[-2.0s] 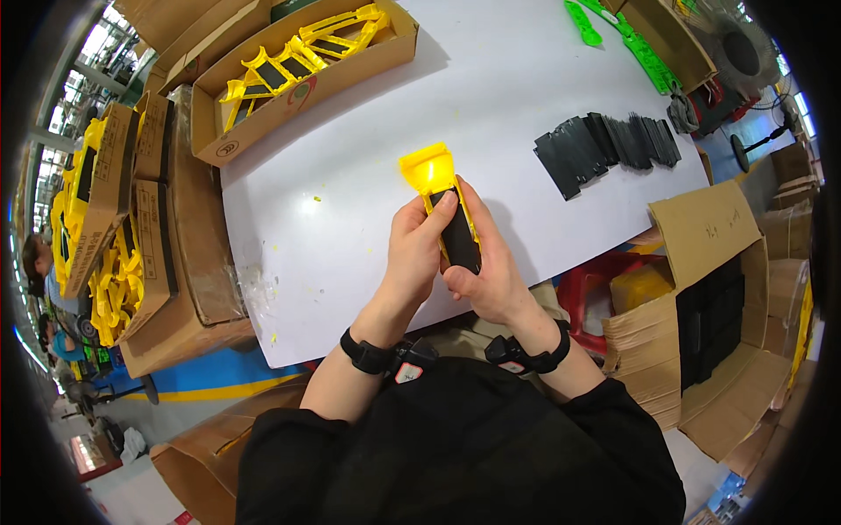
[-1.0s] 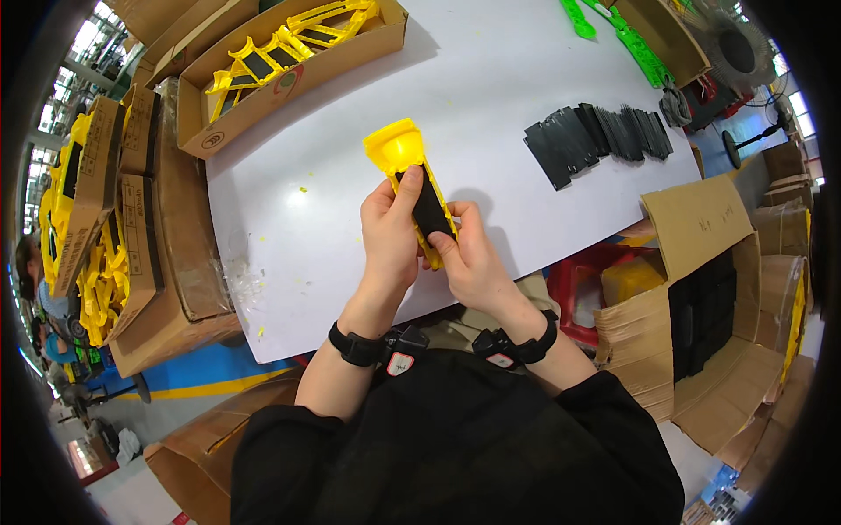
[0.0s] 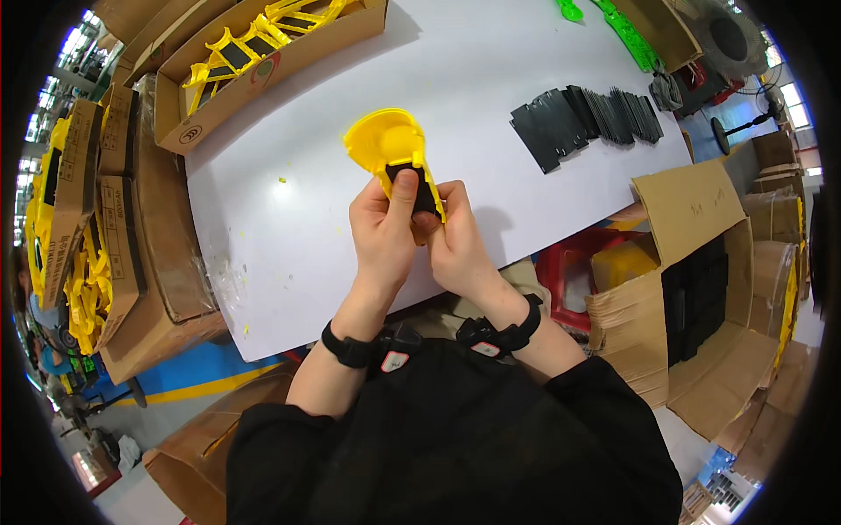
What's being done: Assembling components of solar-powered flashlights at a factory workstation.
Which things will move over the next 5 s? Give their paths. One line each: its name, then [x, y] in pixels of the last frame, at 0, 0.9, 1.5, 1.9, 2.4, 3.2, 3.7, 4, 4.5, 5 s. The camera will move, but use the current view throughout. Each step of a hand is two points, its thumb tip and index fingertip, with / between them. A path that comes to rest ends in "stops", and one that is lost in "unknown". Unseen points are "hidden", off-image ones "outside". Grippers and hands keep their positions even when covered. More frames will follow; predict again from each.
yellow flashlight housing with black solar panel: [402, 171] [373, 183] [425, 201] [288, 134] outside hidden hidden hidden hidden hidden
shallow cardboard tray of assembled yellow housings: [263, 55] [263, 55] [263, 55] [263, 55] [263, 55] [306, 21] outside outside outside outside
left hand: [398, 167]/[416, 184] [413, 223]/[413, 197] [418, 232]/[406, 199] [402, 220]/[393, 202] [365, 187]/[359, 180] [323, 289]/[325, 287] [312, 387]/[316, 388] [364, 452]/[370, 452] [434, 489]/[440, 486] outside
right hand: [421, 211]/[427, 200] [430, 216]/[432, 204] [416, 176]/[421, 186] [392, 198]/[403, 195] [349, 12]/[355, 11] [479, 14]/[476, 13] outside outside [330, 202]/[321, 196] [280, 343]/[279, 340]

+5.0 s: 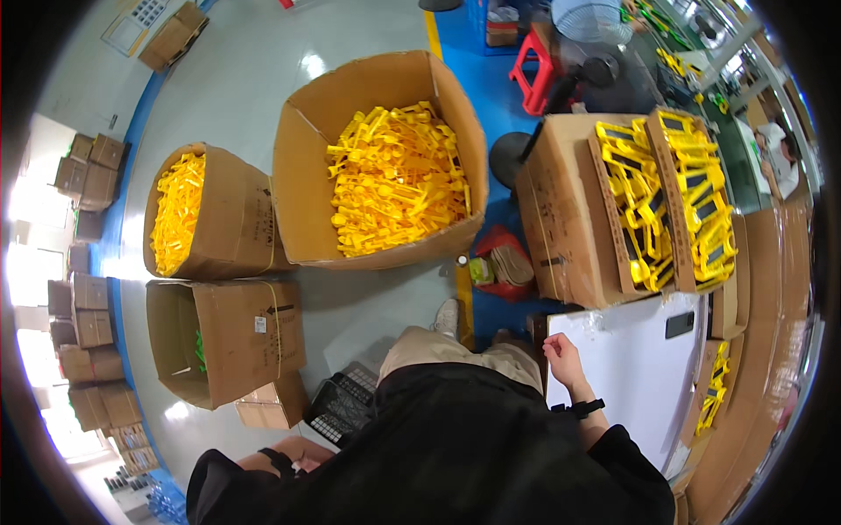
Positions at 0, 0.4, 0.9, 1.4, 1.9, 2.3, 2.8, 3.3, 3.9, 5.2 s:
bunch of yellow plastic housings: hidden hidden hidden hidden [379, 213] [379, 224] [378, 230] [371, 231] [374, 231] [368, 224]
left hand: [329, 449]/[334, 449] [386, 474]/[391, 474] [298, 325]/[296, 324] [348, 184]/[355, 193] [354, 209]/[342, 213] [352, 214]/[342, 226] [356, 224]/[347, 237] [350, 219]/[350, 237] [351, 226]/[358, 242] [355, 219]/[368, 227]
right hand: [547, 346]/[547, 344] [516, 309]/[517, 306] [458, 257]/[460, 250] [406, 185]/[429, 176] [394, 190]/[415, 178] [390, 201]/[412, 192] [380, 203]/[407, 209] [370, 204]/[388, 215] [370, 198]/[391, 212] [358, 207]/[383, 213]

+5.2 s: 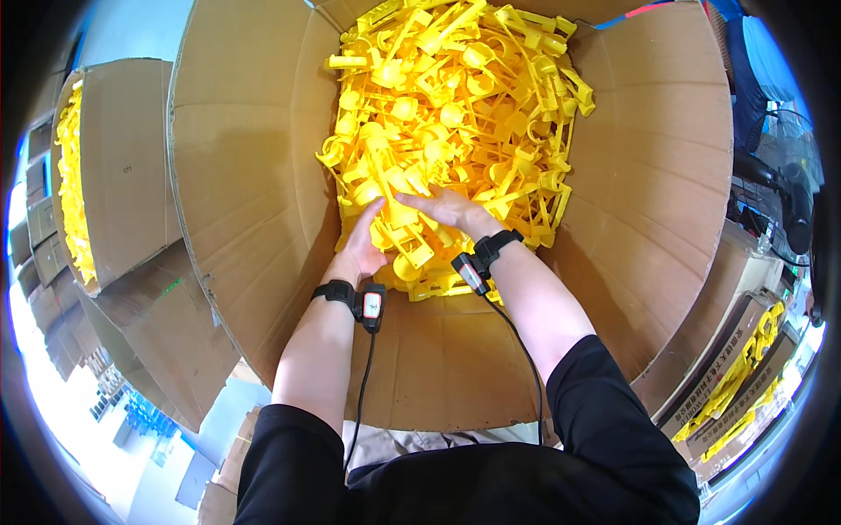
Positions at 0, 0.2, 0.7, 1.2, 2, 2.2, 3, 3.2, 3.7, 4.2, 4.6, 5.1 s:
bunch of yellow plastic housings: [397, 197] [396, 198] [398, 217] [425, 285] [661, 509] [640, 519] [627, 467] [624, 456] [626, 454] [626, 454] [626, 454] hidden
left hand: [381, 200]/[397, 204] [376, 202]/[397, 205] [385, 230]/[404, 223] [409, 341]/[393, 273] [605, 519]/[651, 460] outside/[637, 499] [616, 471]/[632, 454] [621, 445]/[631, 437] [595, 409]/[595, 403] [454, 359]/[447, 349] [392, 363]/[370, 330] [422, 297]/[403, 256]
right hand: [397, 201]/[429, 188] [401, 204]/[430, 190] [419, 234]/[433, 208] [449, 342]/[483, 247] outside/[655, 484] outside/[629, 504] [615, 469]/[616, 462] [603, 460]/[600, 461] [605, 445]/[602, 446] [638, 455]/[644, 460] [635, 409]/[674, 371] [519, 42]/[542, 12]

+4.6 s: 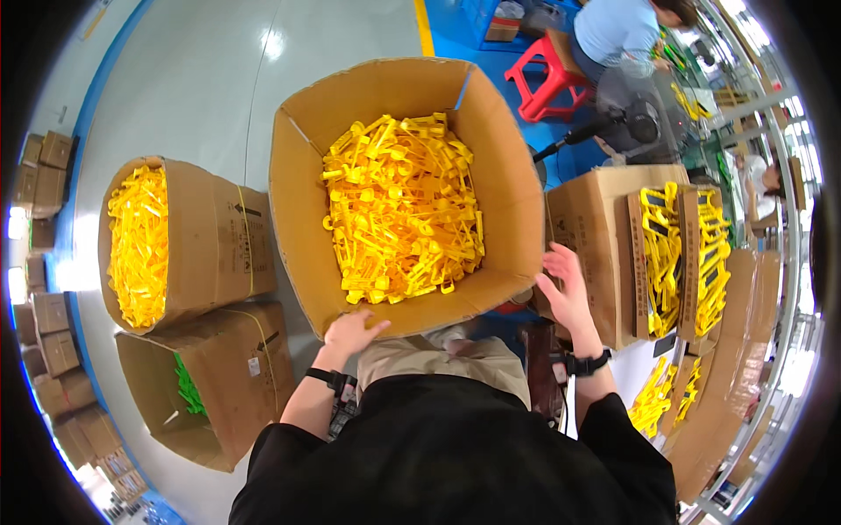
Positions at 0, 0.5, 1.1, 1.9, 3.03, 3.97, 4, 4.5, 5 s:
bunch of yellow plastic housings: hidden hidden hidden [392, 208] [398, 223] stops
left hand: [385, 325]/[369, 316] [392, 275]/[377, 260] [393, 277]/[379, 271] [348, 210]/[322, 210] [353, 212]/[340, 225] [367, 217]/[348, 231] [365, 217]/[348, 231] [373, 217]/[370, 221] [375, 219]/[380, 227]
right hand: [538, 278]/[552, 247] [412, 138]/[422, 115] [400, 153]/[414, 135] [447, 169]/[471, 155] [443, 189]/[459, 203] [424, 193]/[432, 212] [422, 193]/[431, 212] [420, 204]/[423, 217] [416, 206]/[422, 217]

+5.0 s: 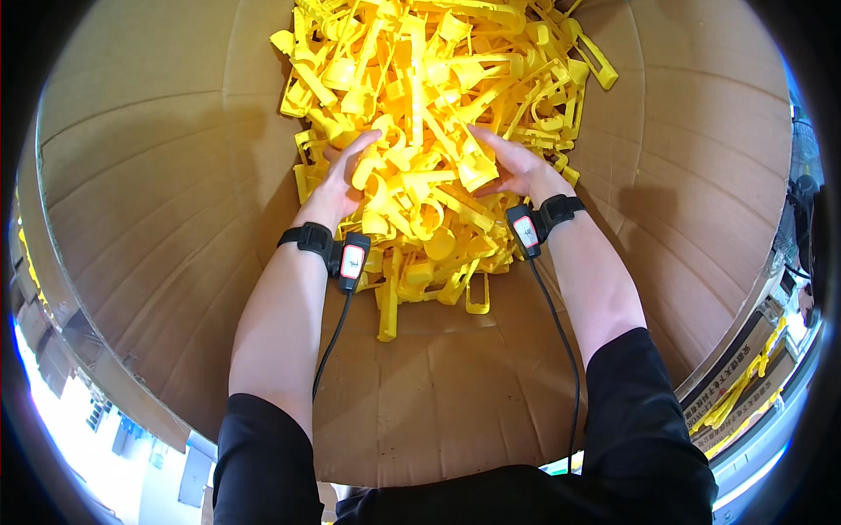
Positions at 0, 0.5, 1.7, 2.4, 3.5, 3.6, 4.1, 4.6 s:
bunch of yellow plastic housings: [420, 152] [424, 154] [447, 198] [583, 444] outside [616, 518] [604, 469] [610, 472]
left hand: [380, 130]/[386, 139] [389, 132]/[404, 145] [437, 213]/[398, 162] [503, 480]/[456, 339] outside/[639, 516] [607, 521]/[634, 505] [610, 468]/[631, 453] [623, 466]/[620, 468]
right hand: [472, 125]/[470, 138] [470, 124]/[461, 139] [475, 209]/[459, 178] [562, 457]/[600, 342] outside/[614, 521] [600, 521]/[611, 510] [599, 473]/[599, 469] [596, 475]/[595, 475]

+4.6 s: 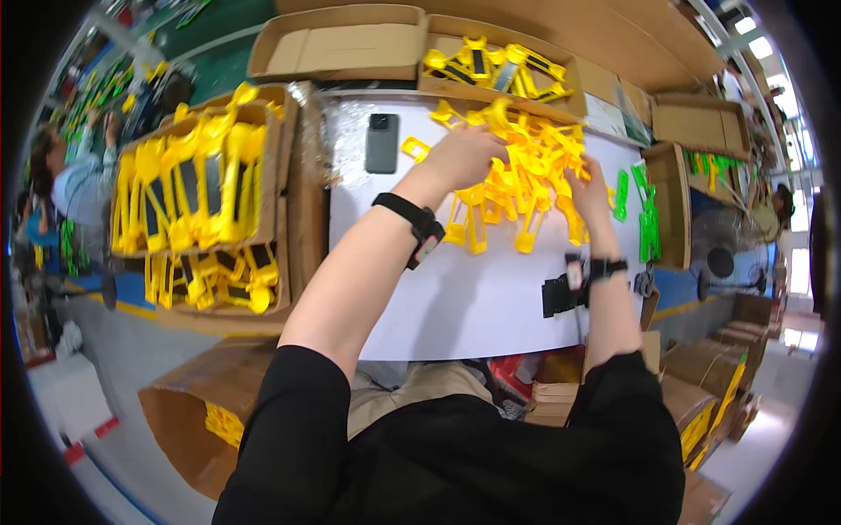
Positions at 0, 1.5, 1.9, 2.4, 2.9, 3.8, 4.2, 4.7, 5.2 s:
bunch of yellow plastic housings: hidden [306, 413] [305, 411] [303, 414] [300, 415] [298, 416] [293, 421] [279, 434] [246, 445]
left hand: [488, 168]/[502, 164] [288, 440]/[305, 447] [285, 432]/[302, 428] [293, 435]/[311, 429] [291, 434]/[300, 423] [285, 432]/[297, 420] [281, 433]/[294, 421] [266, 444]/[276, 434] [245, 458]/[250, 446]
right hand: [564, 171]/[581, 158] [284, 374]/[307, 368] [285, 370]/[304, 374] [273, 383]/[288, 387] [270, 383]/[283, 393] [272, 392]/[285, 399] [267, 398]/[279, 406] [253, 412]/[267, 421] [224, 429]/[238, 436]

